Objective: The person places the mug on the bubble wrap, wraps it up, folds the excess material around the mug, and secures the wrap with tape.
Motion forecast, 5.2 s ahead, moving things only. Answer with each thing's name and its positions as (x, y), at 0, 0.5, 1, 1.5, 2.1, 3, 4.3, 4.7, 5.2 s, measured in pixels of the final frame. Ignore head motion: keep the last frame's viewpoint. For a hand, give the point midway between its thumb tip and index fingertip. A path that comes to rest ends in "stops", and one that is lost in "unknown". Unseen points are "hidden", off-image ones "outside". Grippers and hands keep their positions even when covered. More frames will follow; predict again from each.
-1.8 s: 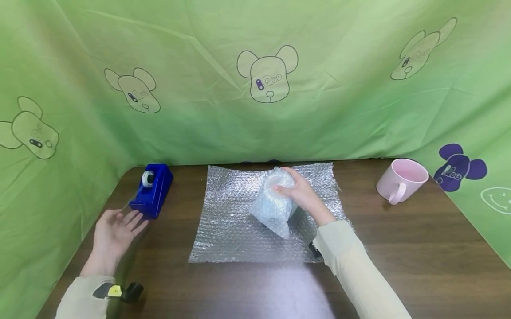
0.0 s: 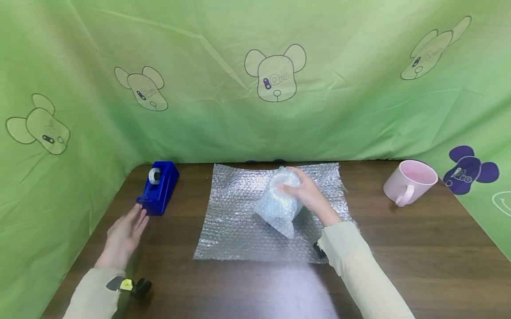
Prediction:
strip of clear tape: hidden (142, 206) (142, 204) (143, 204) (142, 211) (226, 186) (278, 169) (280, 169) (285, 167)
left hand: (136, 208) (137, 209) (143, 210) (142, 210) (140, 218) (225, 195) (279, 188) stops

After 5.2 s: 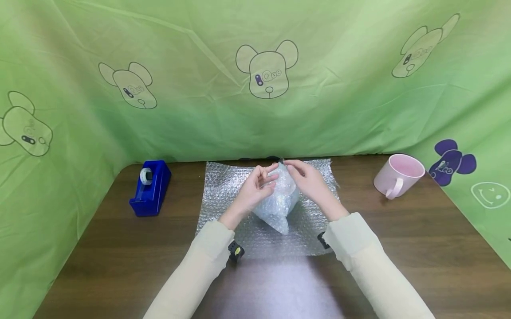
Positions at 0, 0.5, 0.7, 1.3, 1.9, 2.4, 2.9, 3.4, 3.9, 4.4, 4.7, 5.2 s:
strip of clear tape: (279, 164) (280, 168) (282, 169) (283, 170) (284, 173) (284, 173) (284, 173) stops

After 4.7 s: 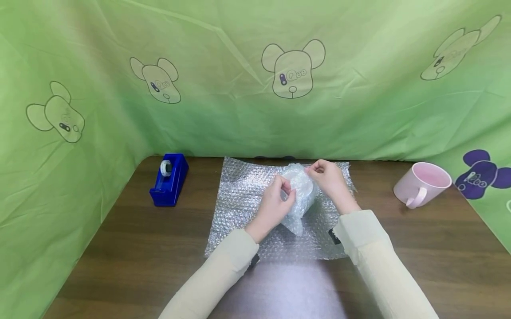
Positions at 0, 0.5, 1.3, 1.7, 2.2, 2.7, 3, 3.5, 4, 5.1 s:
left hand: (298, 191) (296, 188) (292, 188) (291, 189) (289, 191) (296, 174) (304, 177) (304, 184) (303, 182) (299, 185)

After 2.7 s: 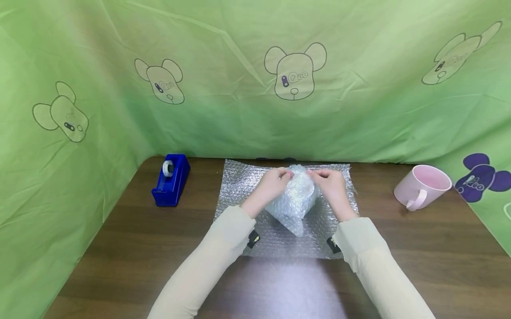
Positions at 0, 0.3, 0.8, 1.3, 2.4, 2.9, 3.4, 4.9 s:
left hand: (298, 175) (305, 179) (305, 185) (304, 184) (300, 186) (299, 186) (295, 190) (289, 173)
right hand: (316, 173) (316, 173) (315, 173) (316, 173) (315, 174) (316, 174) (319, 173) (321, 189)

